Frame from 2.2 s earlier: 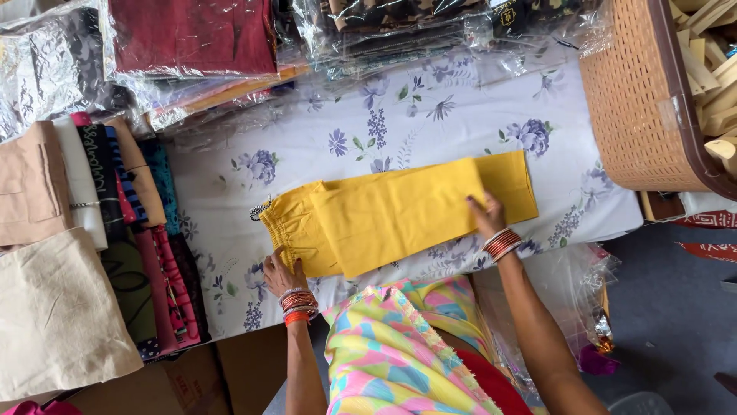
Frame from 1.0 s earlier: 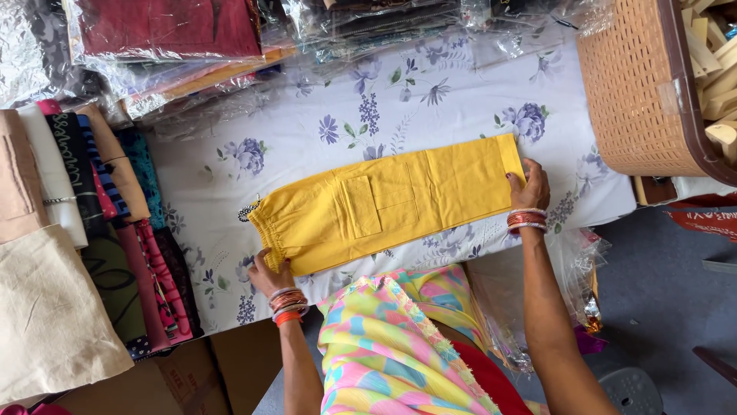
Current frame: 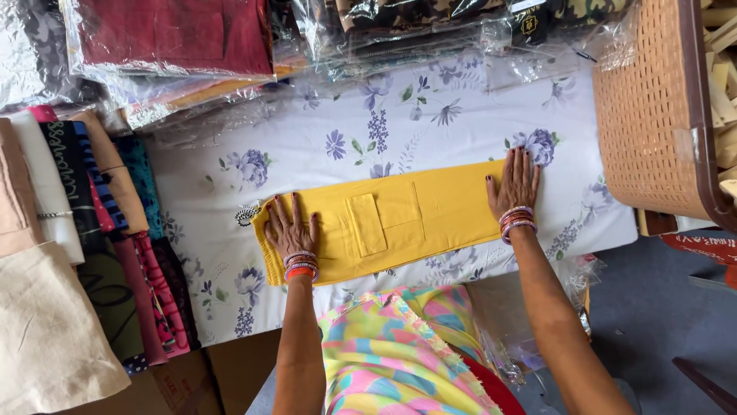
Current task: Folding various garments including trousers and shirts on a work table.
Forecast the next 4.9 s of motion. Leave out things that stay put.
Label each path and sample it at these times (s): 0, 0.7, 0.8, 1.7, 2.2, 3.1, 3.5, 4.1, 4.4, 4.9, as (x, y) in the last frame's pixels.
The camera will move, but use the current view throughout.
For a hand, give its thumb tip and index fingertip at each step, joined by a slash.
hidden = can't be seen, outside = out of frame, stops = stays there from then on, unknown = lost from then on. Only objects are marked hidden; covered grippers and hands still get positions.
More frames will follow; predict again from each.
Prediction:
left hand: (312, 214)/(292, 194) (335, 268)/(312, 243) (327, 275)/(301, 251) (309, 209)/(297, 185) (316, 209)/(304, 185) (315, 273)/(297, 249) (310, 281)/(291, 263) (299, 284)/(299, 277) stops
right hand: (489, 177)/(514, 149) (451, 220)/(471, 191) (483, 214)/(511, 188) (470, 169)/(491, 141) (454, 172)/(482, 149) (503, 207)/(532, 186) (536, 205)/(538, 200) (535, 206)/(542, 207) (537, 210)/(544, 212) (534, 211)/(542, 214)

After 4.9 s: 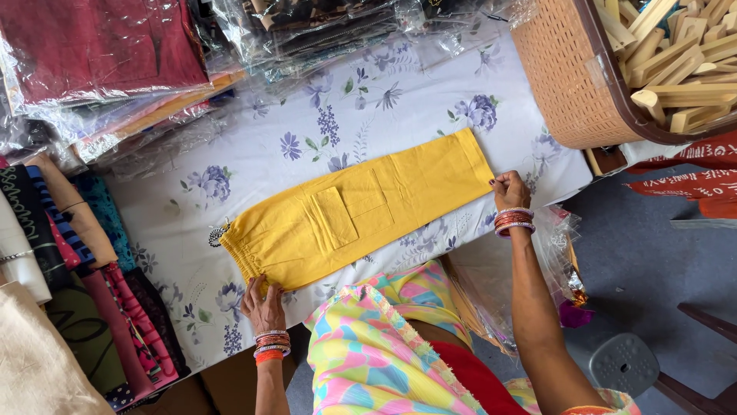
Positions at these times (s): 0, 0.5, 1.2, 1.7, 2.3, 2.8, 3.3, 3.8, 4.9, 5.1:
yellow cargo trousers: (359, 209) (357, 208) (356, 209) (358, 210) (356, 209) (348, 213) (324, 224) (309, 228) stops
left hand: (278, 292)/(278, 289) (282, 275)/(273, 270) (294, 220)/(269, 201) (296, 222)/(271, 203) (312, 238)/(297, 219) (299, 255)/(288, 240) (300, 258)/(290, 244) (299, 261)/(289, 247) (318, 221)/(302, 201) (355, 211)/(337, 189)
right hand: (491, 182)/(499, 182) (484, 174)/(495, 166) (432, 150)/(445, 118) (445, 151)/(470, 127) (466, 164)/(482, 163) (446, 171)/(446, 160) (393, 192)/(389, 173) (344, 226)/(341, 210) (363, 203)/(365, 169) (357, 210)/(358, 178)

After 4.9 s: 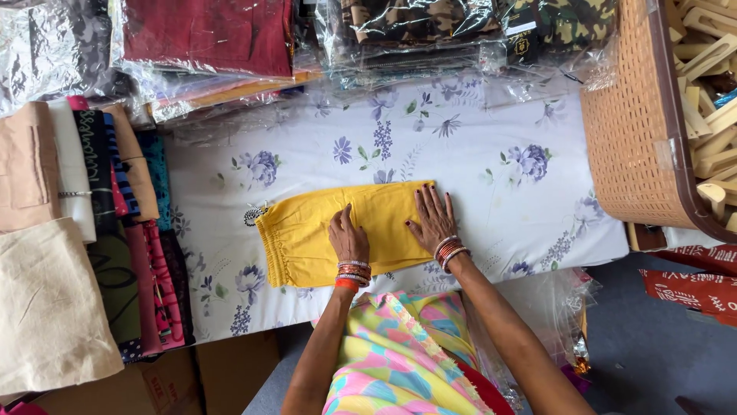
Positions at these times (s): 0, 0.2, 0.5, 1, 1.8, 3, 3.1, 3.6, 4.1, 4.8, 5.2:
yellow cargo trousers: (348, 232) (351, 236) (350, 240) (350, 237) (354, 236) (368, 225) (358, 227) (347, 220) (347, 227) stops
left hand: (360, 228)/(351, 205) (399, 226)/(387, 202) (392, 230)/(380, 201) (378, 220)/(367, 194) (366, 249)/(355, 229) (407, 274)/(406, 232) (408, 278)/(407, 241) (369, 247)/(379, 245) (356, 272)/(363, 271) (328, 247)/(317, 232) (328, 247)/(317, 231)
right hand: (408, 221)/(419, 190) (400, 226)/(408, 196) (399, 222)/(401, 192) (407, 191)/(422, 162) (424, 236)/(446, 209) (406, 223)/(411, 203) (385, 225)/(391, 202) (315, 240)/(316, 215) (399, 201)/(392, 180) (398, 206)/(392, 186) (397, 203)/(396, 195)

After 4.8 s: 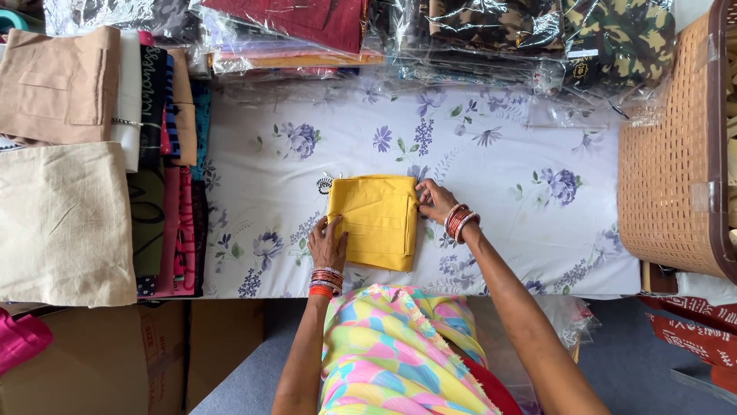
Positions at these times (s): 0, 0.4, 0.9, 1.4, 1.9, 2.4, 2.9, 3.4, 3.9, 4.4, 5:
left hand: (346, 234)/(338, 217) (345, 234)/(338, 217) (345, 234)/(337, 217) (344, 235)/(337, 217) (396, 232)/(389, 200) (368, 217)/(363, 191) (381, 217)/(371, 190) (357, 198)/(342, 175) (355, 200)/(337, 176) (345, 241)/(327, 219) (332, 221)/(327, 222)
right hand: (420, 208)/(418, 188) (420, 205)/(420, 197) (421, 202)/(423, 195) (409, 188)/(404, 182) (384, 232)/(391, 201) (381, 250)/(380, 221) (398, 275)/(385, 251) (396, 216)/(414, 184) (397, 216)/(416, 184) (403, 270)/(396, 245) (400, 243)/(414, 213)

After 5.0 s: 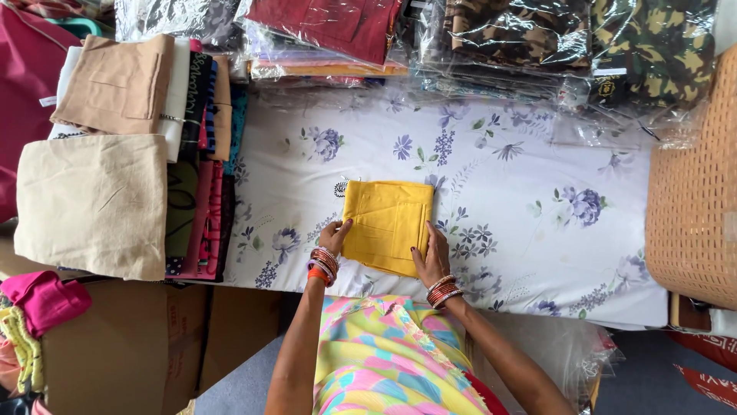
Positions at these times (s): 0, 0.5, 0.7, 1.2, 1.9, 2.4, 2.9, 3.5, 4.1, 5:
yellow cargo trousers: (387, 226) (401, 231) (400, 230) (235, 216) (79, 196) (39, 201) (36, 226) stops
white trousers: hidden outside outside outside outside outside outside outside outside (220, 349)
left hand: (350, 221)/(346, 223) (371, 228)/(370, 231) (380, 222)/(379, 218) (246, 207)/(256, 186) (106, 204)/(91, 191) (75, 216)/(44, 206) outside outside outside (148, 353)/(159, 352)
right hand: (413, 249)/(429, 221) (424, 254)/(439, 226) (430, 246)/(438, 214) (325, 215)/(328, 170) (193, 196)/(183, 161) (199, 193)/(194, 157) (314, 200)/(311, 185) (334, 212)/(333, 200) (300, 245)/(295, 227) (320, 310)/(314, 301)

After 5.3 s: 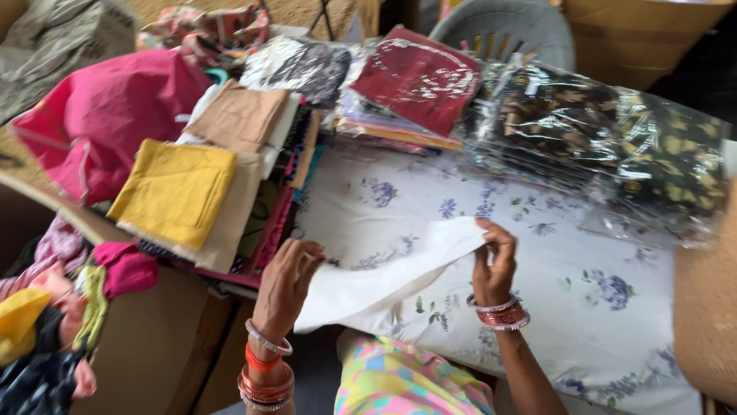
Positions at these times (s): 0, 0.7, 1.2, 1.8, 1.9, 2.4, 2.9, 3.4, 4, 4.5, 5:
white trousers: (386, 280) (484, 236) (523, 213) (588, 263) (562, 236) (485, 224) (446, 194) (458, 221) (428, 253) (432, 256) (435, 252)
left hand: (328, 260)/(321, 248) (546, 202)/(538, 167) (565, 201)/(543, 158) (486, 265)/(483, 233) (499, 254)/(495, 223) (481, 181)/(469, 173) (398, 136)/(387, 133) (349, 224)/(344, 221) (339, 270)/(328, 255) (439, 201)/(437, 171) (408, 200)/(406, 198)
right hand: (475, 240)/(481, 236) (518, 262)/(543, 261) (474, 269)/(488, 263) (591, 235)/(605, 227) (553, 221)/(563, 203) (439, 323)/(482, 290) (524, 268)/(527, 257) (577, 293)/(570, 264) (540, 346)/(534, 318) (530, 341)/(545, 313) (523, 341)/(538, 312)

